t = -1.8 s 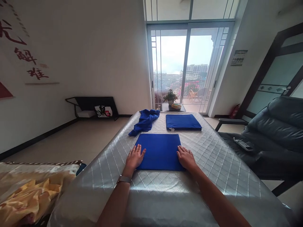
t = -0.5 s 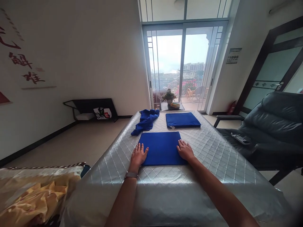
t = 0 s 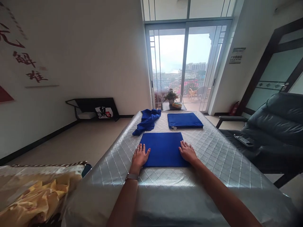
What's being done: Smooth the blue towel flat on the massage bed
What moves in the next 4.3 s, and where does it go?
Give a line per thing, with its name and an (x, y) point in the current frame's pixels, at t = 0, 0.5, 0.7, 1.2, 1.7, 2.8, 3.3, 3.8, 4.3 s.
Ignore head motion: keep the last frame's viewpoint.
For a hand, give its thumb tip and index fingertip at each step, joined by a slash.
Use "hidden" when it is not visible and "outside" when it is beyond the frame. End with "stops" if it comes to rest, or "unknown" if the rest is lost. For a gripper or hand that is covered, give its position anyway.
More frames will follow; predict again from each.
left hand: (150, 149)/(143, 144) (168, 147)/(163, 142) (181, 144)/(177, 139) (174, 145)/(171, 140) (151, 141)/(147, 138) (149, 139)/(144, 137) (168, 141)/(165, 137) (177, 138)/(176, 135) (149, 137)/(146, 134)
right hand: (179, 147)/(181, 142) (177, 142)/(178, 137) (178, 145)/(177, 139) (178, 144)/(179, 139) (178, 143)/(179, 139) (176, 138)/(179, 134) unknown

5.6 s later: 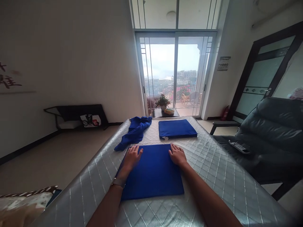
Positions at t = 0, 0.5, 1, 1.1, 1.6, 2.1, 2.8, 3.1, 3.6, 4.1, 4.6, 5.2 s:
left hand: (143, 151)/(139, 146) (173, 151)/(172, 146) (154, 152)/(151, 147) (150, 152)/(148, 147) (179, 162)/(179, 152) (172, 159)/(172, 151) (186, 173)/(186, 157) (164, 156)/(161, 150) (137, 150)/(131, 148) (171, 157)/(169, 150) (164, 152)/(160, 147) (139, 150)/(133, 147)

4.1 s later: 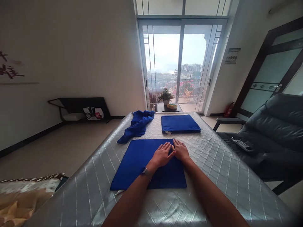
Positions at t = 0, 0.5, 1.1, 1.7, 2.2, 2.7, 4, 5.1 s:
left hand: (173, 151)/(171, 144) (167, 146)/(162, 141) (141, 143)/(135, 140) (176, 156)/(175, 147) (157, 147)/(154, 143) (138, 144)/(133, 141) (171, 155)/(170, 148) (132, 155)/(128, 150)
right hand: (173, 146)/(173, 140) (172, 145)/(173, 139) (173, 145)/(173, 139) (172, 154)/(172, 145) (168, 150)/(173, 144) (169, 150)/(173, 143) (172, 158)/(170, 150) (173, 154)/(173, 147)

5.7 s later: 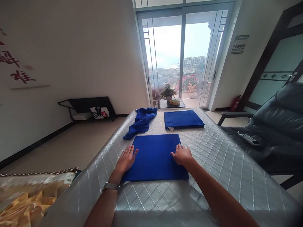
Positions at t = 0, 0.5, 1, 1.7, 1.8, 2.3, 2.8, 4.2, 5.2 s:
left hand: (137, 151)/(133, 146) (165, 153)/(164, 145) (175, 156)/(176, 149) (155, 177)/(156, 163) (143, 176)/(143, 164) (134, 179)/(132, 169) (130, 181)/(131, 180) (183, 184)/(182, 167) (140, 177)/(132, 165)
right hand: (172, 152)/(176, 146) (177, 156)/(175, 146) (177, 155)/(175, 146) (179, 153)/(176, 145) (177, 153)/(175, 145) (183, 174)/(180, 162) (185, 177)/(182, 165) (183, 181)/(179, 168) (180, 179)/(180, 166)

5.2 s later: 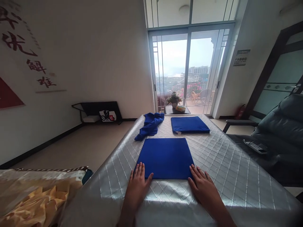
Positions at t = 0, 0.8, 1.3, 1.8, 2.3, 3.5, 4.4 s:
left hand: (153, 174)/(144, 164) (152, 173)/(143, 163) (152, 173)/(142, 164) (151, 174)/(141, 164) (170, 179)/(169, 163) (155, 147)/(151, 143) (166, 146)/(163, 142)
right hand: (190, 178)/(189, 167) (188, 178)/(190, 167) (181, 166)/(184, 155) (179, 161)/(183, 153) (181, 161)/(183, 153) (183, 162)/(184, 154) (179, 148)/(182, 143)

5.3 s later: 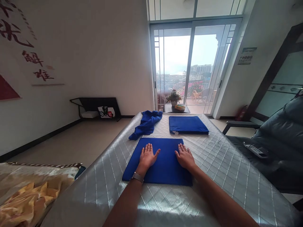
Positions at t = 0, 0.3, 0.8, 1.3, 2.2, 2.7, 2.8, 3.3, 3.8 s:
left hand: (159, 149)/(151, 145) (145, 146)/(136, 144) (146, 144)/(136, 142) (182, 152)/(180, 145) (146, 144)/(141, 140) (147, 143)/(142, 139) (147, 143)/(142, 139) (147, 144)/(141, 140) (166, 141)/(161, 137)

